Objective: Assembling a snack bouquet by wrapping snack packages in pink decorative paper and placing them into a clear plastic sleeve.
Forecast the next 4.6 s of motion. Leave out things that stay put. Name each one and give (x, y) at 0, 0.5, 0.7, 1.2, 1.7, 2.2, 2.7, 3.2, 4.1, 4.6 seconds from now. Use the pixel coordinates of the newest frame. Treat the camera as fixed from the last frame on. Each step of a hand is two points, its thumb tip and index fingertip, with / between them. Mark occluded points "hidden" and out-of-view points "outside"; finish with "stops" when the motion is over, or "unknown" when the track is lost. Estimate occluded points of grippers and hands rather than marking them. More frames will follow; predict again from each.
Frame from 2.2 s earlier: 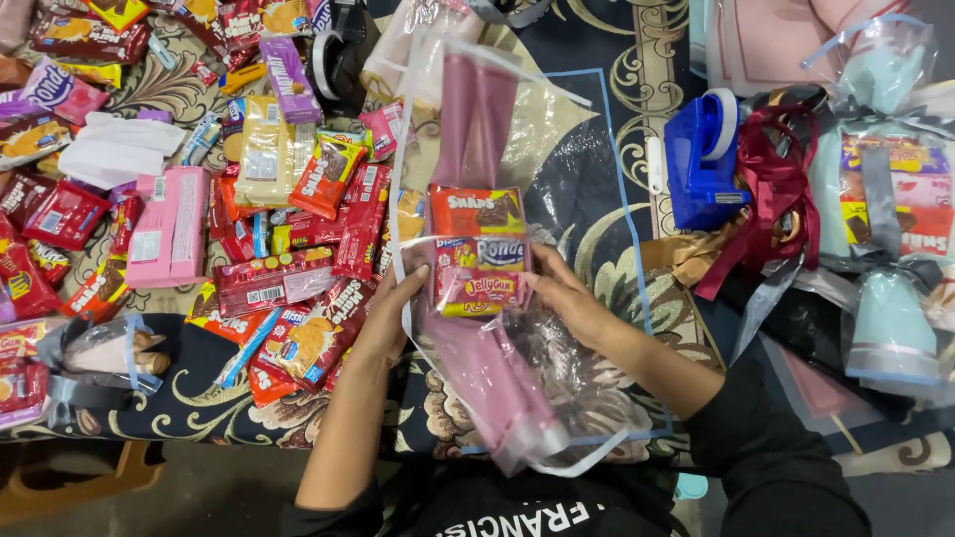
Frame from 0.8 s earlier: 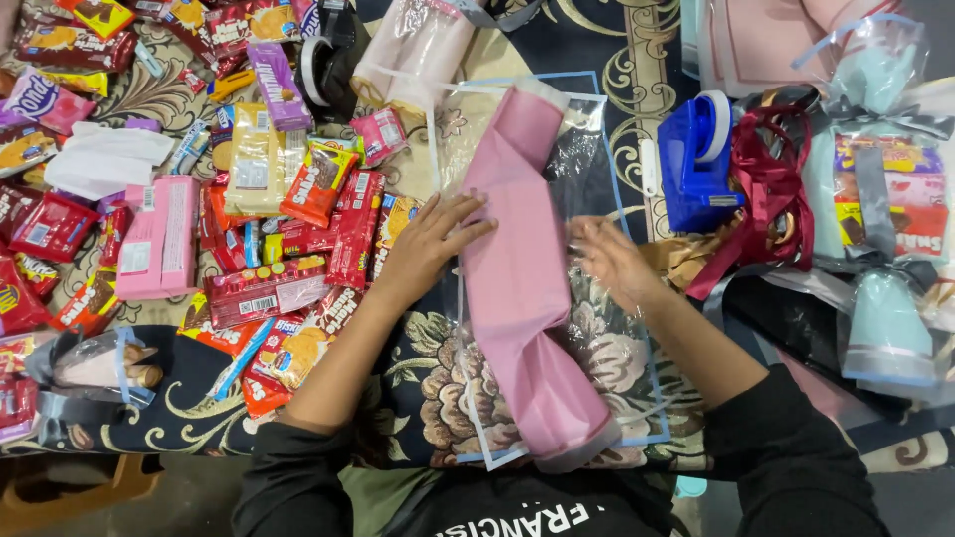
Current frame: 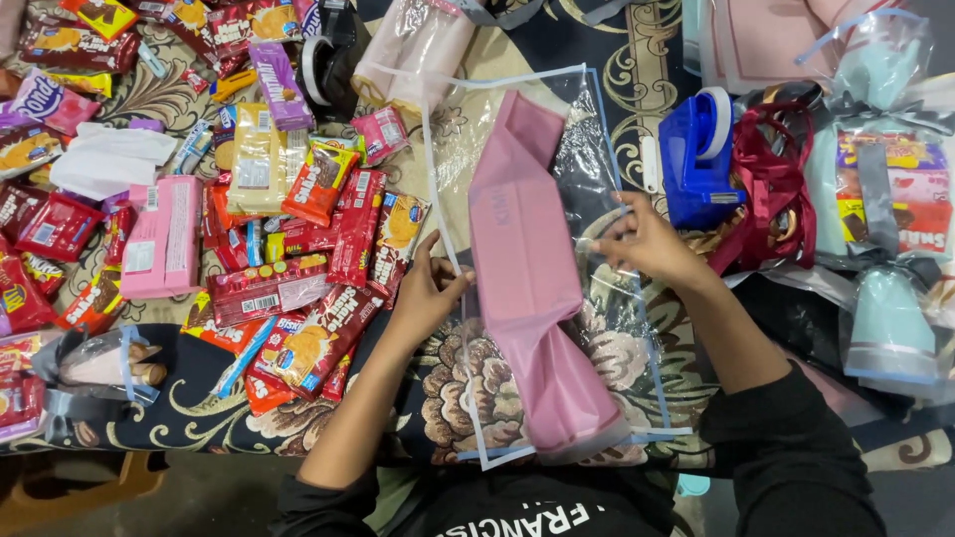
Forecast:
snack bundle in pink paper and clear wrap: (524, 251) (517, 239) (504, 234) (495, 236) (487, 240) (494, 240) (487, 246) (484, 246) (495, 245) (497, 242)
left hand: (469, 275)/(435, 236) (453, 214)/(452, 148) (456, 187)/(484, 133) (444, 201)/(452, 158) (479, 367)/(482, 327) (470, 365)/(479, 327) (462, 371)/(461, 337) (511, 321)/(505, 243) (483, 333)/(489, 326) (535, 305)/(546, 274)
right hand: (596, 244)/(619, 194) (563, 269)/(587, 207) (521, 303)/(553, 269) (528, 373)/(524, 363) (529, 309)/(490, 237) (548, 276)/(499, 246) (538, 292)/(499, 249) (609, 239)/(603, 206) (635, 223)/(639, 237) (618, 251)/(623, 204)

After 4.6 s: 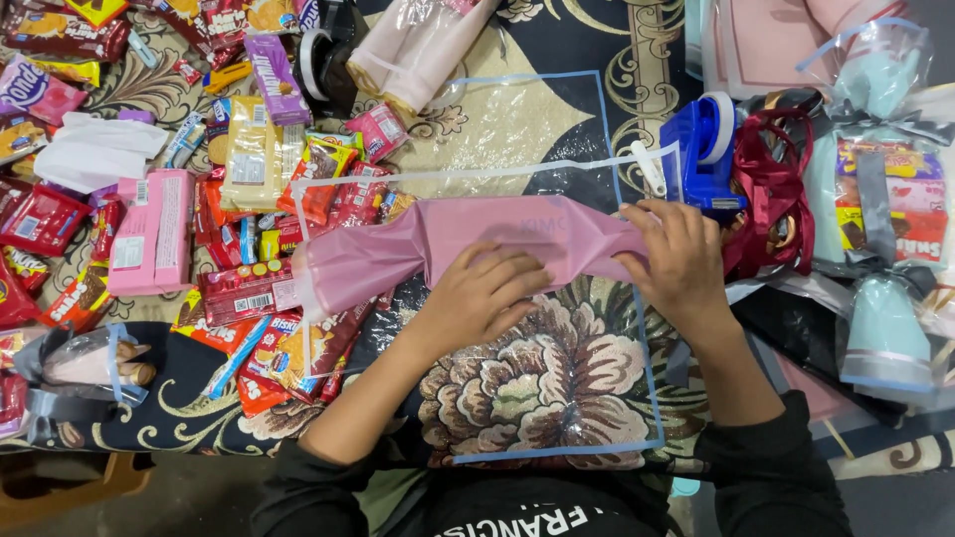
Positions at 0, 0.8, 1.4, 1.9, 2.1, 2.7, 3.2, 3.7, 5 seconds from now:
left hand: (536, 308)/(548, 277) (566, 274)/(577, 243) (566, 280)/(587, 256) (567, 279)/(579, 256) (570, 273)/(577, 250) (568, 301)/(562, 252) (579, 278)/(582, 265) (577, 281)/(581, 270) (578, 269)/(574, 260)
right hand: (619, 254)/(627, 207) (711, 250)/(706, 269) (697, 237)/(694, 234) (708, 228)/(702, 240) (703, 230)/(701, 243) (680, 294)/(683, 283) (682, 268)/(682, 279) (691, 284)/(684, 268) (681, 278)/(697, 269)

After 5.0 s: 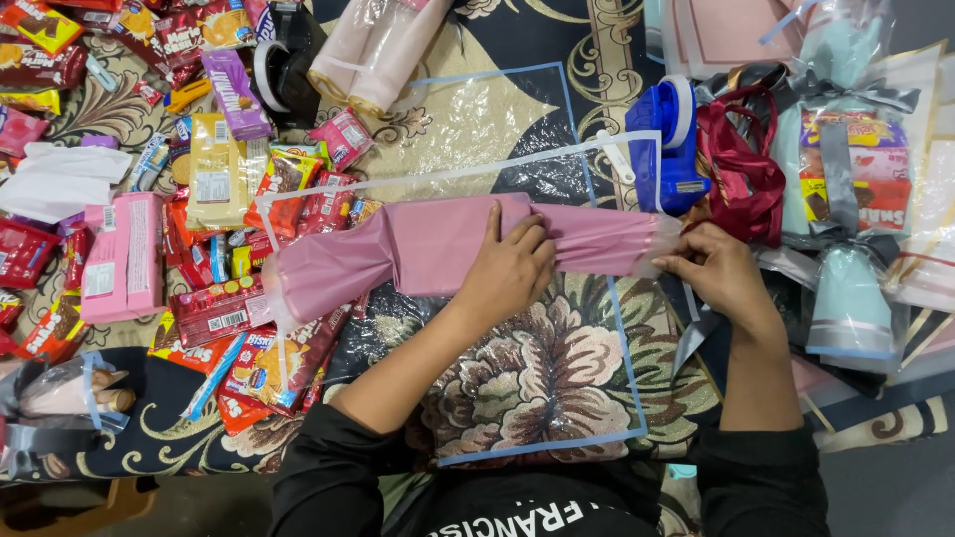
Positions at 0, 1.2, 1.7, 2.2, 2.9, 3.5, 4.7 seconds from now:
left hand: (552, 265)/(548, 256) (566, 214)/(564, 207) (565, 221)/(558, 212) (567, 222)/(565, 206) (543, 223)/(538, 204) (548, 252)/(554, 214) (552, 263)/(554, 213)
right hand: (656, 266)/(672, 256) (579, 257)/(579, 263) (574, 247)/(576, 254) (563, 252)/(563, 243) (549, 256)/(547, 253) (555, 257)/(552, 254) (557, 242)/(560, 237)

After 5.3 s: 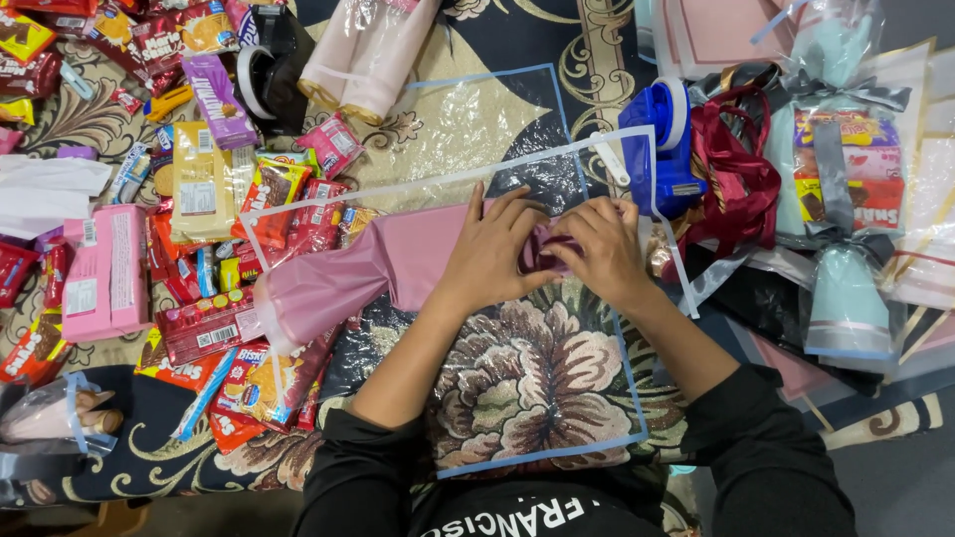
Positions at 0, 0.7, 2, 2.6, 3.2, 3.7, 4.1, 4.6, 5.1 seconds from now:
left hand: (556, 279)/(547, 223) (548, 279)/(542, 223) (541, 267)/(532, 249) (537, 264)/(531, 253) (537, 258)/(530, 252) (544, 256)/(528, 255) (535, 254)/(523, 253) (529, 239)/(528, 234) (426, 270)/(431, 251)
right hand: (549, 245)/(559, 235) (551, 232)/(556, 225) (556, 291)/(551, 258) (562, 244)/(569, 246) (561, 243)/(571, 242) (551, 236)/(572, 227) (603, 248)/(634, 213) (537, 256)/(535, 238) (487, 301)/(499, 231)

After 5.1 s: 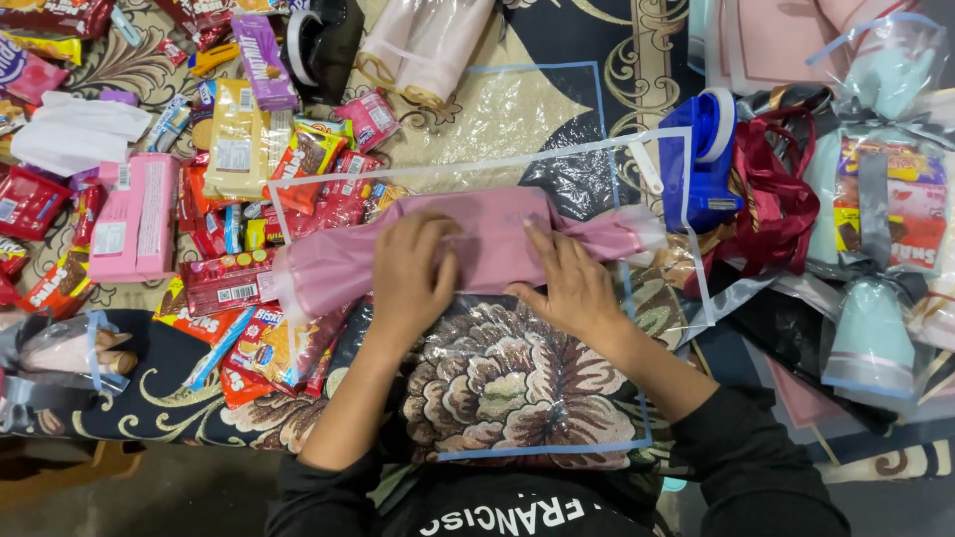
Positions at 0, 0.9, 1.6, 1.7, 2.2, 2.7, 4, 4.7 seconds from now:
left hand: (453, 252)/(461, 235) (344, 282)/(344, 276) (396, 289)/(395, 259) (397, 280)/(397, 260) (398, 293)/(409, 261) (386, 271)/(399, 257) (398, 262)/(380, 239) (394, 252)/(396, 247)
right hand: (509, 292)/(529, 223) (511, 294)/(513, 234) stops

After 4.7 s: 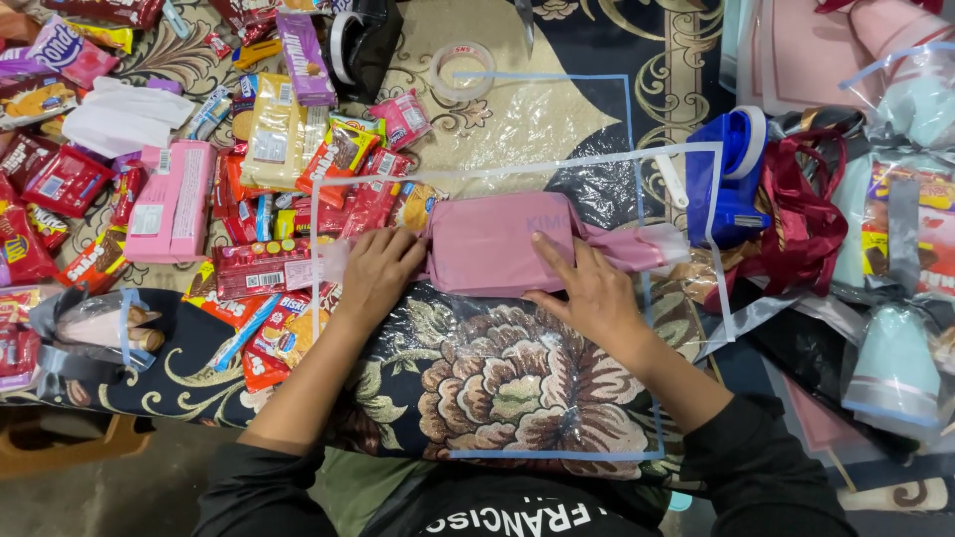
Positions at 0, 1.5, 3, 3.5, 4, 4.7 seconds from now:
left hand: (420, 251)/(422, 246) (401, 233)/(398, 232) (422, 254)/(406, 222) (417, 254)/(409, 229) (416, 257)/(399, 246) (418, 253)/(411, 239)

